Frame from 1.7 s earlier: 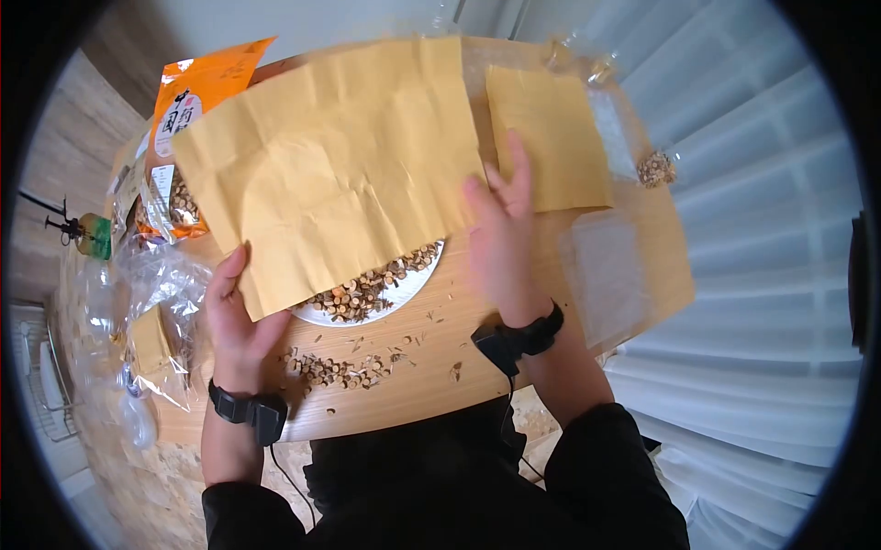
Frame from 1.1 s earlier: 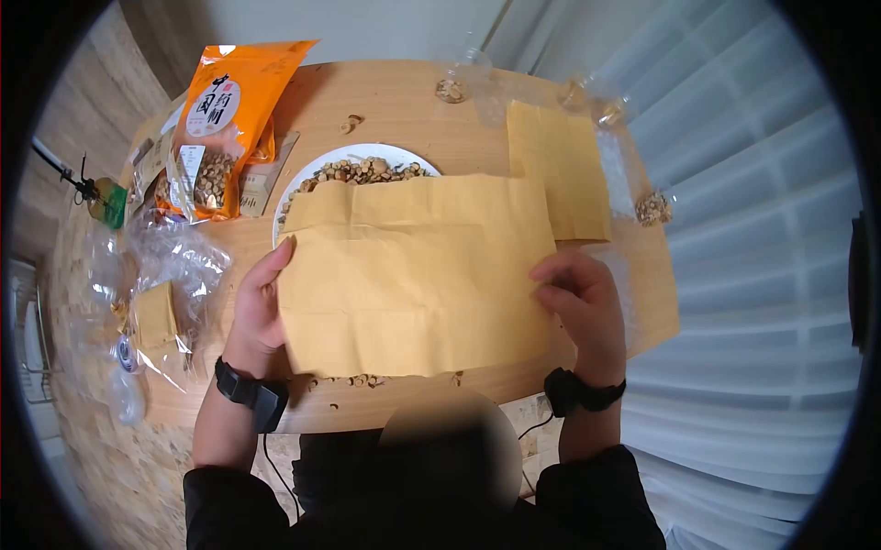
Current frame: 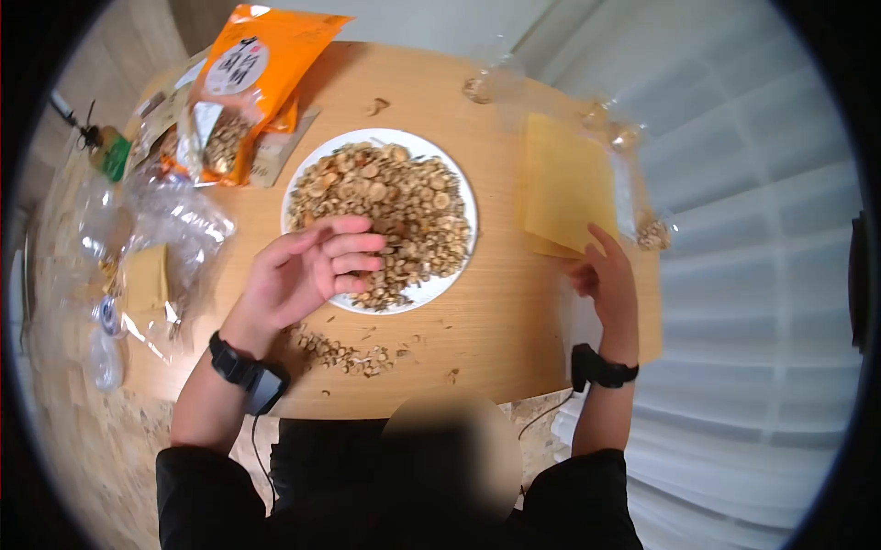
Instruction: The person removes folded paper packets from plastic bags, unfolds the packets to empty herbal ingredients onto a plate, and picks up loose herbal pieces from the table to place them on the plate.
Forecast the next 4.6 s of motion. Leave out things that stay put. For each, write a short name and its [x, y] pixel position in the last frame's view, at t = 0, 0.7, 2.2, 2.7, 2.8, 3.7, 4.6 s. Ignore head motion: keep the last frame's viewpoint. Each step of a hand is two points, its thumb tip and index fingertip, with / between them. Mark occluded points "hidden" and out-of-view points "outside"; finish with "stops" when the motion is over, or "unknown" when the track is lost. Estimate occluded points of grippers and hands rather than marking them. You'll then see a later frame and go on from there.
yellow paper herb packet: [145, 279] [148, 282] [409, 291] [425, 275] [440, 256] [448, 235] [452, 244]
clear printed plastic bag: [172, 254] [174, 254] [406, 238] [389, 257] [404, 250] [397, 225] [399, 225]
left hand: [312, 228]/[366, 222] [148, 298]/[146, 268] [367, 232]/[351, 150] [326, 209]/[323, 194] [329, 212]/[324, 196] [303, 203]/[308, 202] [330, 216]/[338, 198]
right hand: [592, 245]/[589, 229] [502, 215]/[446, 213] [472, 293]/[431, 254] [543, 251]/[444, 232] [549, 252]/[449, 235] [480, 241]/[450, 218] [493, 228]/[454, 220]

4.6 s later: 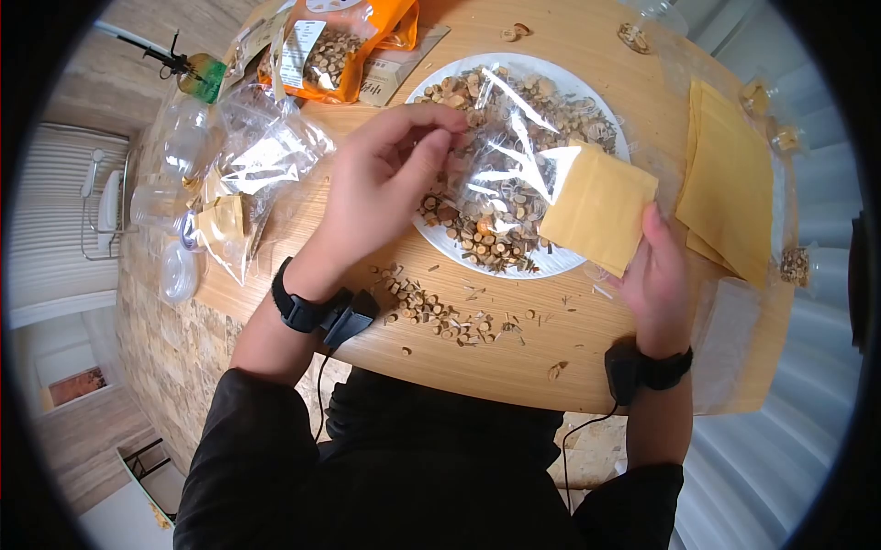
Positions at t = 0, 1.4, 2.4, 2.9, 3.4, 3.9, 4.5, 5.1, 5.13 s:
yellow paper herb packet: [599, 209] [370, 110] [481, 209] [476, 209] [481, 212] [482, 210] [482, 205] [473, 213] [474, 213]
clear printed plastic bag: [537, 172] [535, 146] [558, 186] [544, 222] [536, 202] [552, 175] [554, 173] [533, 248] [533, 248]
left hand: [445, 141]/[458, 120] [355, 97]/[366, 80] [475, 178]/[476, 189] [465, 162]/[468, 176] [459, 166]/[472, 174] [473, 183]/[469, 190] [463, 175]/[469, 183] [464, 170]/[460, 189] [462, 169]/[459, 189]
right hand: [655, 202]/[607, 180] [681, 204]/[649, 150] [677, 195]/[614, 161] [652, 203]/[581, 190] [649, 196]/[584, 184] [674, 187]/[620, 154] [681, 189]/[630, 157] [645, 211]/[584, 206] [644, 210]/[584, 206]

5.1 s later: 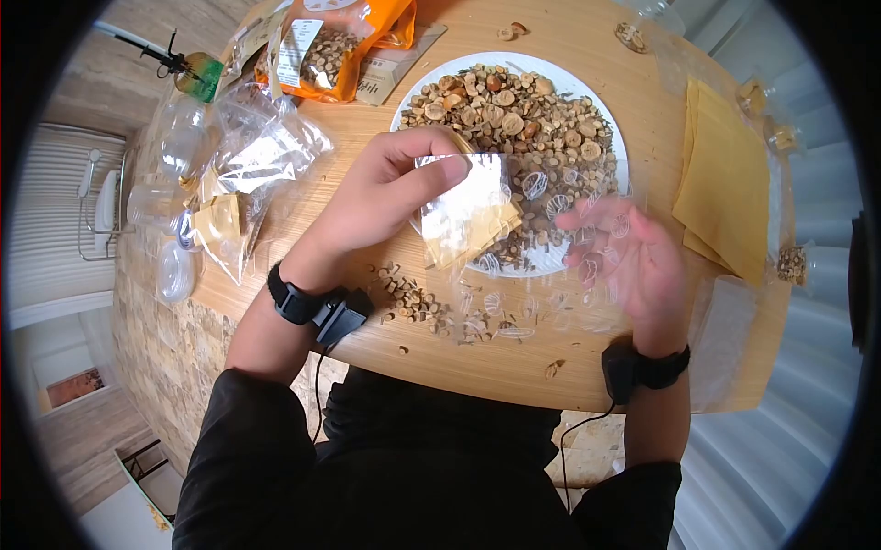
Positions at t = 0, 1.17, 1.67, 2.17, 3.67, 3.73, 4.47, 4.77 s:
yellow paper herb packet: [471, 210] [470, 203] [472, 166] [484, 158] [524, 183] [524, 182] [494, 146] [495, 144]
clear printed plastic bag: [530, 245] [541, 185] [656, 243] [735, 356] [719, 343] stops
left hand: [459, 167]/[456, 187] [435, 148]/[466, 175] [432, 177]/[473, 121] [428, 210]/[485, 111] [483, 193]/[511, 141] [484, 188]/[509, 139] [469, 165]/[488, 172] [456, 145]/[474, 185]
right hand: [641, 208]/[581, 204] [662, 187]/[612, 163] [715, 248]/[726, 195] [750, 408]/[765, 392] [560, 221]/[552, 164] [561, 221]/[553, 164] [569, 220]/[554, 189] [576, 220]/[557, 186]

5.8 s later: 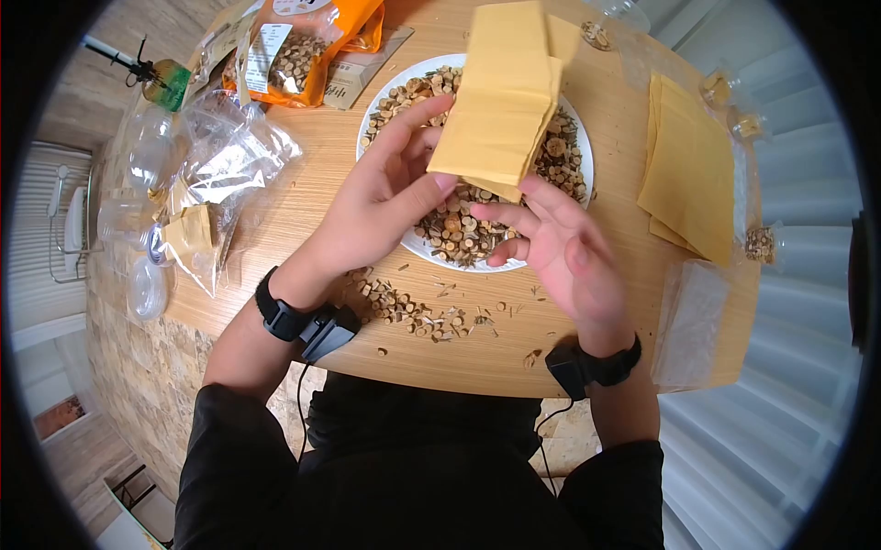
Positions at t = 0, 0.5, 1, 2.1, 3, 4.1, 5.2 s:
yellow paper herb packet: [502, 99] [486, 88] [480, 122] [537, 109] [544, 137] [528, 107] [499, 113]
left hand: [454, 185]/[450, 101] [397, 124]/[446, 144] [444, 184]/[467, 196] [409, 154]/[457, 149] [430, 165]/[458, 149] [433, 150]/[447, 135] [422, 139]/[430, 120]
right hand: [581, 244]/[506, 170] [578, 235]/[512, 174] [535, 230]/[549, 140] [666, 189]/[582, 139] [666, 203]/[602, 148] [631, 186]/[575, 134] [558, 213]/[541, 151]

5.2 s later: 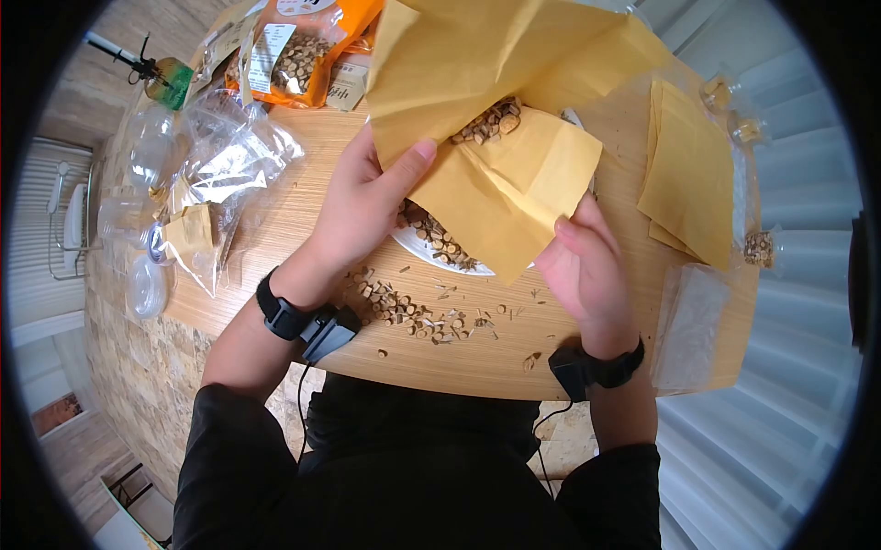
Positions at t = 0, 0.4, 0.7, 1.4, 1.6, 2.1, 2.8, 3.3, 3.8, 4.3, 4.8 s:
yellow paper herb packet: [502, 117] [481, 130] [502, 123] [529, 110] [529, 107] [542, 102] [542, 106] [496, 142] [475, 135] [502, 125] [687, 123]
left hand: [426, 142]/[434, 124] [427, 147]/[444, 123] [421, 139]/[439, 115] [410, 139]/[432, 95] [408, 141]/[427, 94] [404, 135]/[429, 123] [399, 128]/[425, 135] [381, 123]/[432, 112] [356, 107]/[428, 91] [334, 103]/[401, 75] [347, 97]/[364, 129]
right hand: [560, 217]/[543, 156] [586, 189]/[556, 156] unknown

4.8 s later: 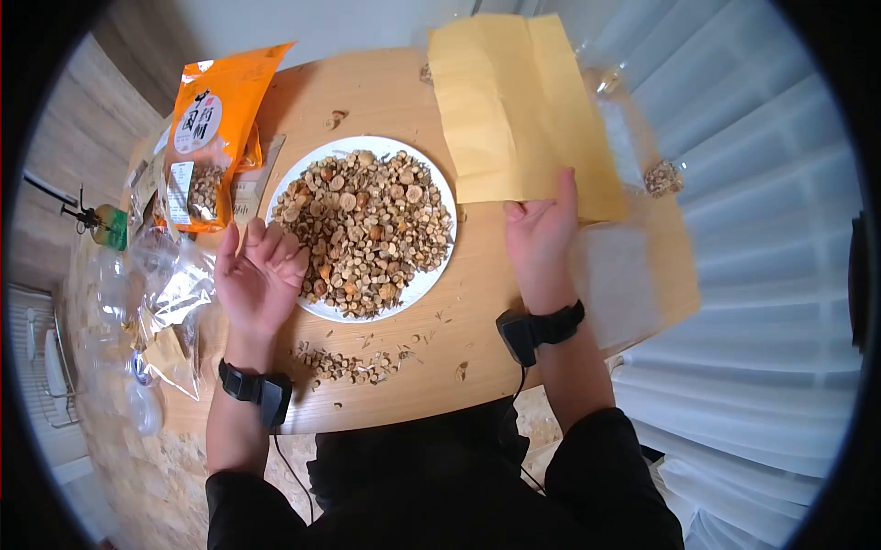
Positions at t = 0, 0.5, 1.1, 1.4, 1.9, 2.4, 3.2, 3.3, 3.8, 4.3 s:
yellow paper herb packet: [516, 113] [563, 132] [554, 146] stops
yellow paper herb packet: [164, 349] [164, 349] [164, 349] [164, 349] [151, 345] [181, 346] [376, 256] [390, 255] [396, 280] [414, 252]
clear printed plastic bag: [179, 309] [179, 309] [179, 309] [179, 309] [179, 298] [192, 299] [356, 226] [361, 221] [396, 251] [375, 226]
left hand: [235, 223]/[250, 244] [229, 227]/[243, 266] [225, 234]/[238, 273] [240, 233]/[249, 269] [193, 354]/[174, 331] [151, 350]/[145, 332] [313, 253]/[334, 206] [342, 250]/[347, 189] [341, 306]/[313, 190] [269, 235]/[296, 214]
right hand: [571, 175]/[548, 154] [609, 171]/[593, 165] [613, 253]/[587, 245] [570, 295]/[553, 295] [489, 178]/[449, 180] [490, 205]/[425, 222] [473, 300]/[385, 217] [478, 305]/[386, 215] [406, 342]/[368, 251] [436, 254]/[395, 231]

